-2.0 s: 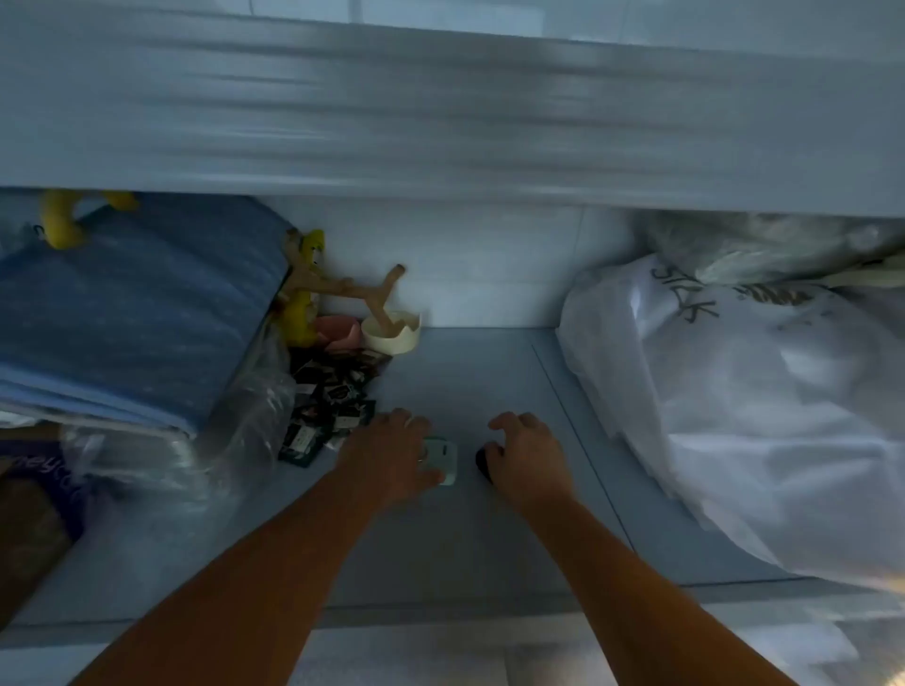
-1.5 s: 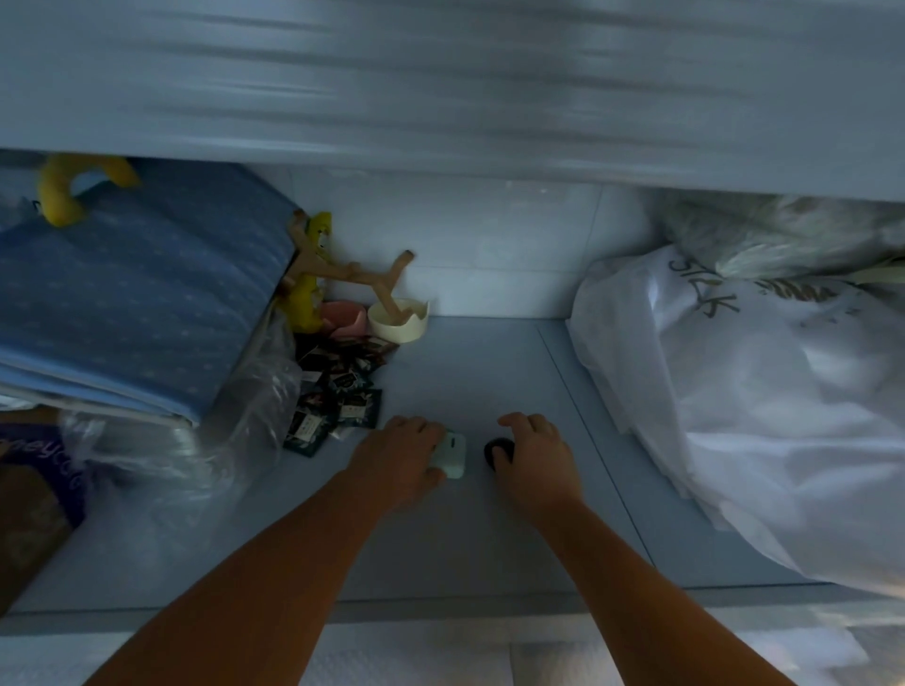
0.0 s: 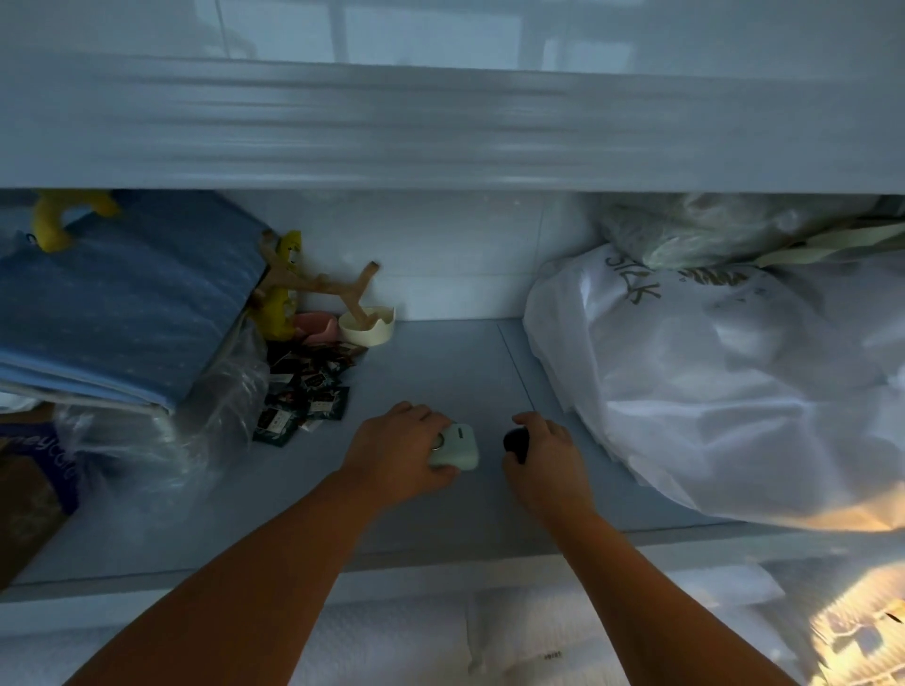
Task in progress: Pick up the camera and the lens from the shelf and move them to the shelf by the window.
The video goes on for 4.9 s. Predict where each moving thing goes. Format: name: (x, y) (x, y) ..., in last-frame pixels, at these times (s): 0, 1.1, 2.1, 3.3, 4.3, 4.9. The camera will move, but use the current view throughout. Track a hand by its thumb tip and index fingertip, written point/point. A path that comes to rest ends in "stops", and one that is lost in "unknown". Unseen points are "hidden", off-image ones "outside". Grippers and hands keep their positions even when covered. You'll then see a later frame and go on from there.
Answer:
mint green camera: (454, 447) (731, 581) hidden hidden hidden hidden
small black lens: (516, 443) (862, 631) hidden hidden hidden hidden
left hand: (454, 470)/(448, 423) (722, 623)/(719, 544) unknown
right hand: (510, 458)/(517, 419) (852, 642)/(873, 591) unknown

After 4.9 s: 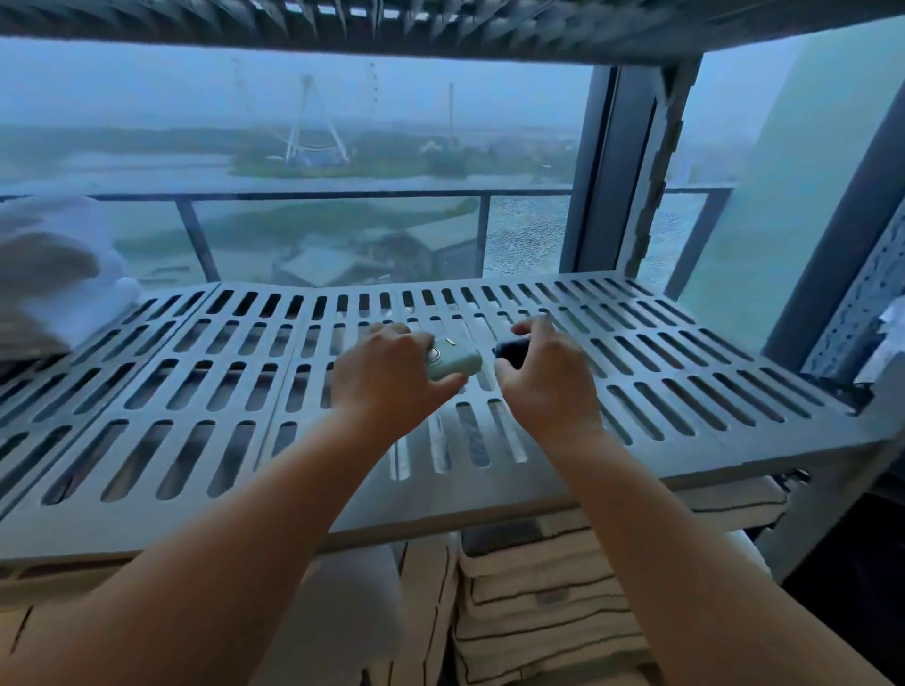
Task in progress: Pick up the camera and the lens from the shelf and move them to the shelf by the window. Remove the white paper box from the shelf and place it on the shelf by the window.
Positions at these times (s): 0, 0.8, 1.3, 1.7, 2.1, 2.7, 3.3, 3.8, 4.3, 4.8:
mint green camera: (450, 358) (479, 368) (480, 381) (482, 381) (483, 381) (483, 379) hidden hidden (480, 380) (480, 380)
small black lens: (512, 352) (540, 347) (543, 358) (539, 364) (527, 376) (525, 375) (536, 377) (546, 378) stops
left hand: (465, 373)/(427, 350) (513, 371)/(461, 362) (494, 408)/(485, 349) (505, 405)/(484, 356) (505, 403)/(486, 355) (518, 400)/(484, 340) (409, 364)/(381, 345) (396, 370)/(362, 332) (505, 399)/(470, 345) (823, 278)/(765, 229)
right hand: (501, 359)/(519, 331) (528, 349)/(533, 326) (526, 358)/(534, 348) (515, 356)/(526, 348) (539, 356)/(535, 380) (532, 354)/(526, 337) (461, 339)/(451, 314) (439, 347)/(444, 306) (548, 385)/(549, 334) (827, 294)/(804, 247)

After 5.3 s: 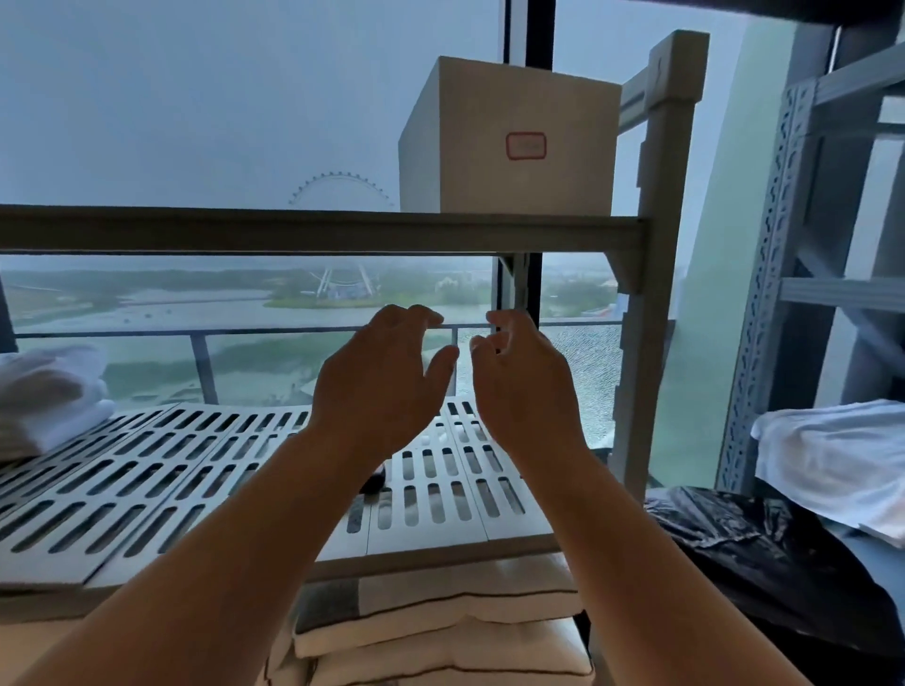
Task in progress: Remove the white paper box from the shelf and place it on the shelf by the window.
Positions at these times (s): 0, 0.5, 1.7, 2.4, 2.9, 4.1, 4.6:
white paper box with red label: (509, 144) (509, 144) (520, 144) (509, 137) (491, 124) (497, 103) (483, 74)
left hand: (456, 341)/(437, 310) (449, 267)/(426, 230) (500, 154)/(414, 88) (495, 143)/(414, 115) (471, 128)/(384, 93) (467, 103)/(312, 14) (434, 67)/outside
right hand: (479, 332)/(489, 311) (505, 249)/(518, 239) (537, 133)/(600, 117) (510, 132)/(623, 94) (487, 114)/(595, 102) (477, 88)/(659, 56) (459, 33)/outside

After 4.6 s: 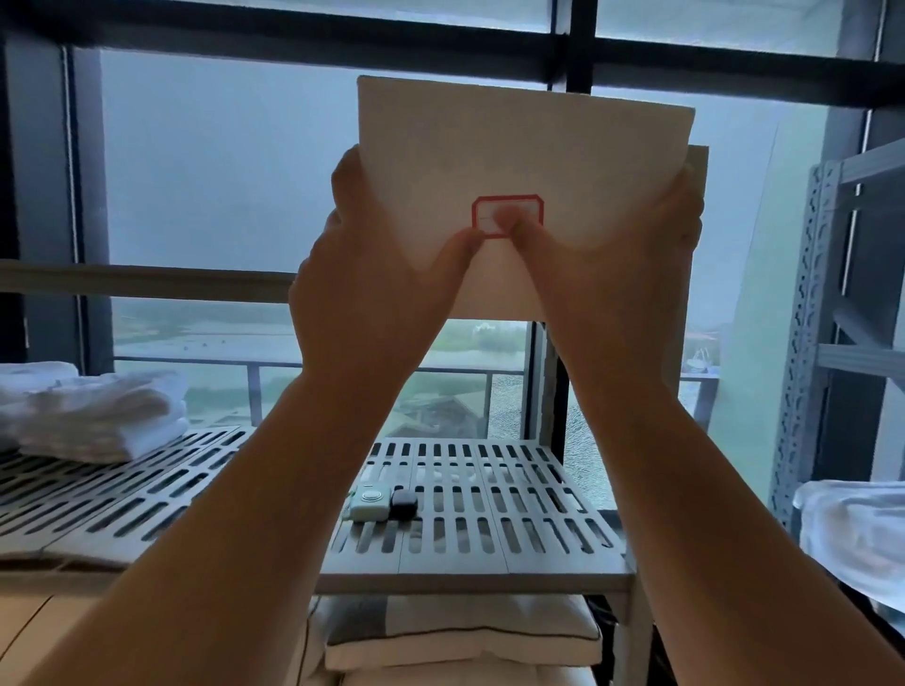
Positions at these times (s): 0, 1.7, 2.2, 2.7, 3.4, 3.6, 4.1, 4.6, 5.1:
white paper box with red label: (518, 201) (354, 420) (183, 460) (148, 442) (223, 420) (231, 421) (236, 437) (235, 460) (234, 470)
left hand: (484, 214)/(359, 146) (165, 575)/outside outside outside (158, 434)/(92, 399) (169, 435)/(109, 402) (175, 451)/(126, 421) (175, 475)/(130, 439) (174, 481)/(132, 456)

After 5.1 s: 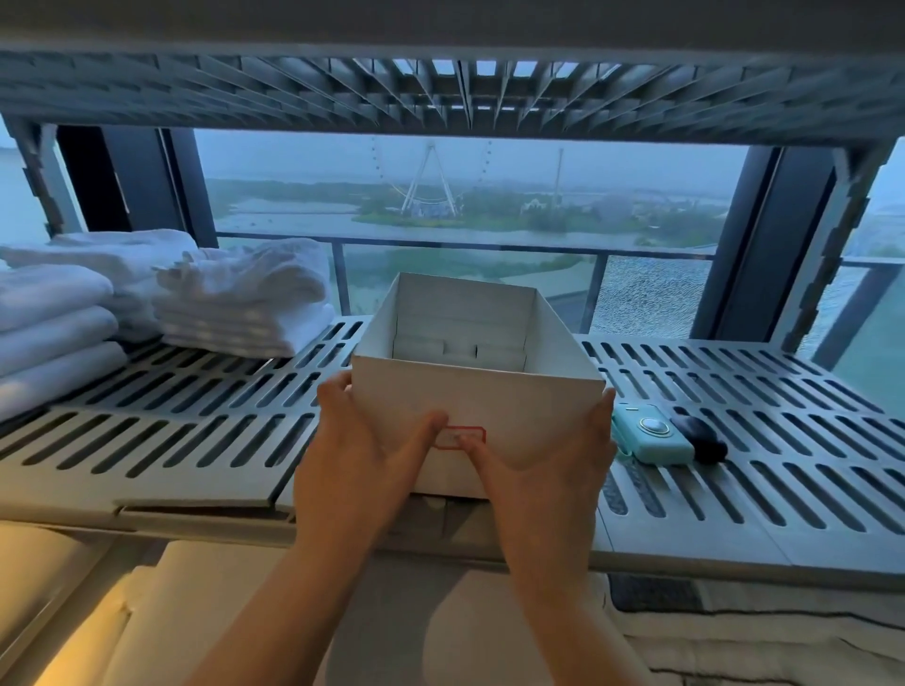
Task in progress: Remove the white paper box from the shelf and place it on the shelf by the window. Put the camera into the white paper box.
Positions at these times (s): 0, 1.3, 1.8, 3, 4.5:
mint green camera: (652, 433) (652, 433) (655, 431) (699, 328) (460, 344)
left hand: (447, 419)/(363, 375) (729, 427)/(705, 369) (719, 455)/(625, 401) (703, 372)/(715, 289) (468, 353)/(464, 349)
right hand: (456, 433)/(617, 387) (726, 397)/(728, 380) (721, 377)/(709, 368) (720, 295)/(704, 279) (457, 319)/(445, 313)

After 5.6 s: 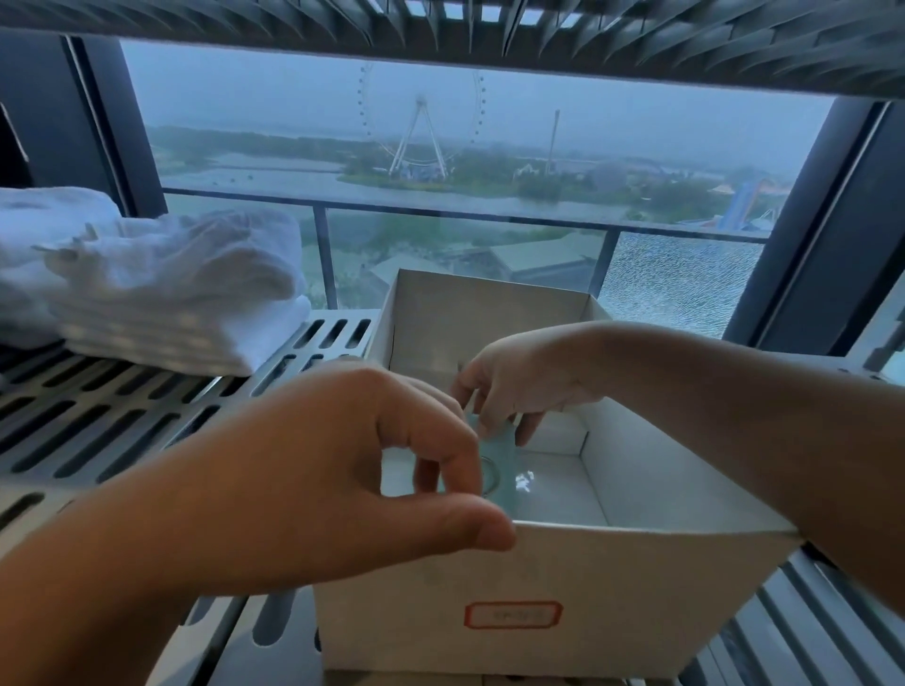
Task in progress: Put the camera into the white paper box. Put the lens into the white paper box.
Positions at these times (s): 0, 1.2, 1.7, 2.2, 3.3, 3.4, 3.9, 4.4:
mint green camera: (491, 467) hidden hidden hidden (683, 513) (683, 513) hidden hidden
small black lens: (846, 539) (846, 539) (846, 539) (846, 539) (842, 521) (847, 513) (823, 457) (782, 343)
left hand: (535, 531)/(485, 536) (640, 512)/(591, 501) outside/(835, 500) outside outside/(866, 473) outside/(873, 477) outside/(859, 436) (779, 468)/(622, 416)
right hand: (486, 436)/(451, 427) (529, 333)/(504, 325) (729, 326)/(700, 329) outside/(896, 388) (795, 544)/(793, 462) (796, 537)/(797, 451) (764, 483)/(766, 403) (696, 363)/(713, 281)

